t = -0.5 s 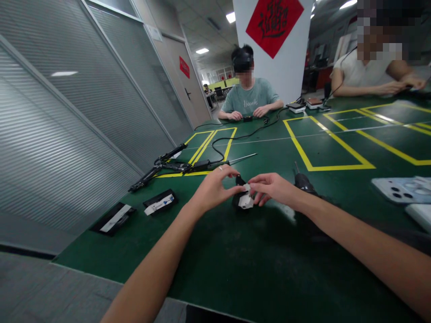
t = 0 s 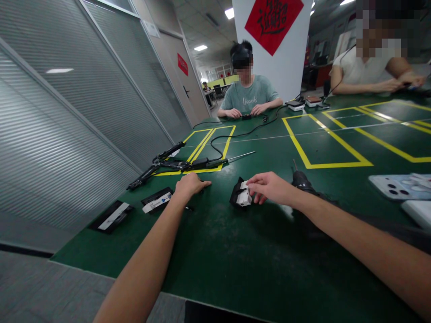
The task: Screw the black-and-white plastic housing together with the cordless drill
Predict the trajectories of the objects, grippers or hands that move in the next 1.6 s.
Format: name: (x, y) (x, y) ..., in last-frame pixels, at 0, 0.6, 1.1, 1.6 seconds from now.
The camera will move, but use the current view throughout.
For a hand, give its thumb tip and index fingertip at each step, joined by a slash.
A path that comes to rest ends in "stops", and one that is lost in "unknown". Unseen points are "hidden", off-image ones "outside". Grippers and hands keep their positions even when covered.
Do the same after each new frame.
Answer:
black-and-white plastic housing: (241, 194) (241, 194) (242, 192) (251, 197)
left hand: (211, 182)/(201, 188) (212, 179)/(202, 187) (241, 180)/(237, 190) (253, 186)/(250, 181)
right hand: (246, 186)/(246, 188) (247, 184)/(247, 187) (252, 183)/(253, 185) (251, 181)/(251, 180)

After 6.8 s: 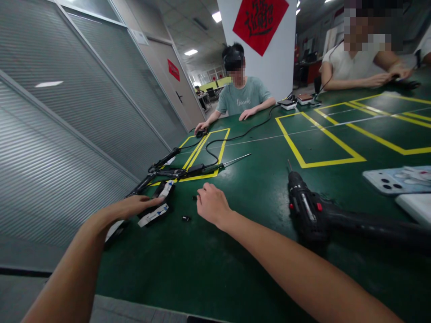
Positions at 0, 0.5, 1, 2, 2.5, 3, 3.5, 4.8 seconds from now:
black-and-white plastic housing: (154, 214) (160, 209) (167, 204) (180, 200) (182, 195) (183, 198) (184, 191) (257, 205)
right hand: (195, 205)/(197, 199) (196, 201)/(199, 196) (197, 198)/(198, 194) (184, 197)/(182, 193) (187, 196)/(185, 191) (187, 196)/(185, 192) (186, 188)/(186, 186) (265, 207)/(260, 203)

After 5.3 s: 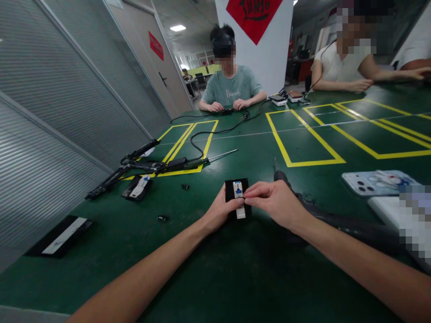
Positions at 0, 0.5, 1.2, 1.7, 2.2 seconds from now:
black-and-white plastic housing: (238, 198) (237, 200) (238, 200) (235, 206) (230, 199)
small black plastic clip: (242, 197) (240, 199) (243, 204) (240, 206) hidden
left hand: (243, 200)/(240, 188) (241, 202)/(240, 191) (247, 209)/(238, 184) (242, 206)/(240, 193) (235, 198)/(233, 191)
right hand: (246, 200)/(241, 198) (245, 204)/(237, 201) (249, 207)/(242, 208) (246, 208)/(235, 207) (327, 236)/(304, 202)

